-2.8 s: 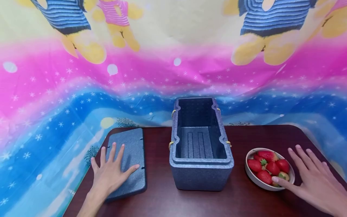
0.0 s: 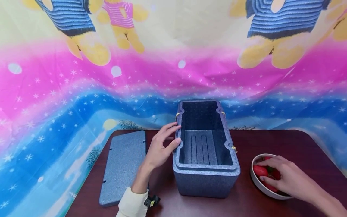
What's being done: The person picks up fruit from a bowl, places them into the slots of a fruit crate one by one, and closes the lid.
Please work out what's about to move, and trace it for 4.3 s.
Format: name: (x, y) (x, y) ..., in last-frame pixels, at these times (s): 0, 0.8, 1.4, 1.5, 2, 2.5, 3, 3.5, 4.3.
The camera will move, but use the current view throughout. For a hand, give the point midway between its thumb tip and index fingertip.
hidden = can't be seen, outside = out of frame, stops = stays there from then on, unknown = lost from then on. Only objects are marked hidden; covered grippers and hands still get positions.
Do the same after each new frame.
round red strawberry: (260, 171) (265, 163) (265, 154) (265, 153) (263, 147) (259, 138) (250, 126) (228, 111) (205, 106)
right hand: (262, 175) (266, 166) (268, 159) (267, 158) (267, 153) (263, 143) (253, 130) (231, 113) (208, 108)

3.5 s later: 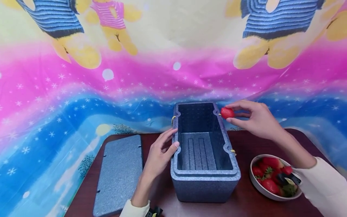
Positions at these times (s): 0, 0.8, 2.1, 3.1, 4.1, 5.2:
round red strawberry: (227, 113) (203, 109) (190, 122) (200, 147) stops
right hand: (229, 115) (205, 110) (191, 125) (191, 120) (243, 132) (282, 166)

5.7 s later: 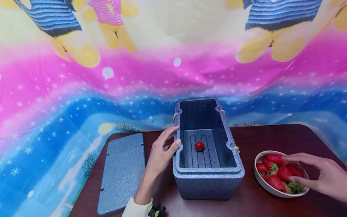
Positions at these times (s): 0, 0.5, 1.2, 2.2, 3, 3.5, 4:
plump red strawberry: (285, 174) (285, 174) (288, 167) (266, 137) (223, 107) (204, 108) (193, 114)
right hand: (290, 171) (287, 176) (290, 168) (268, 141) (225, 107) (205, 108) (194, 116)

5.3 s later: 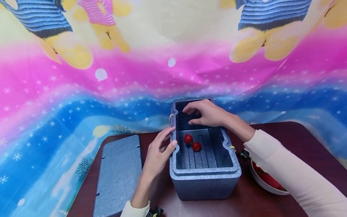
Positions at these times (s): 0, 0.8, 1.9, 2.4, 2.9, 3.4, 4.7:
long strawberry with a yellowish end: (271, 156) (271, 156) (271, 156) (271, 156) (271, 156) (272, 156) (277, 149)
right hand: (188, 118) (234, 120) (272, 147) (275, 150) (275, 154) (275, 158) (282, 152)

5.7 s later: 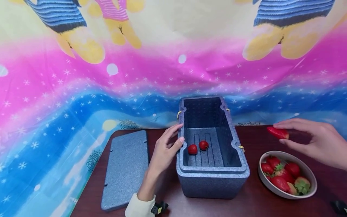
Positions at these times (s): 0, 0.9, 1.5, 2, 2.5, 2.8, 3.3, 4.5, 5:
long strawberry with a yellowish end: (279, 133) (237, 109) (220, 108) (209, 110) (202, 113) (198, 117) (197, 119) (192, 133) (192, 133)
right hand: (282, 137) (240, 113) (221, 111) (211, 113) (204, 116) (200, 119) (200, 122) (198, 122) (211, 114)

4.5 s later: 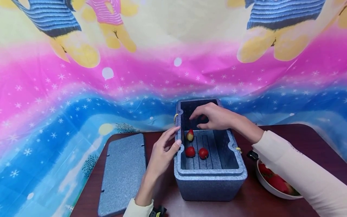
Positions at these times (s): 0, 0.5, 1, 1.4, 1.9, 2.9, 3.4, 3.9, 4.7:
small strawberry with green leaves: (272, 164) (272, 164) (272, 164) (272, 164) (272, 164) (271, 163) (279, 157) (280, 146) (264, 129)
right hand: (195, 124) (207, 116) (237, 121) (252, 130) (266, 143) (274, 168) (283, 161) (285, 149) (267, 134)

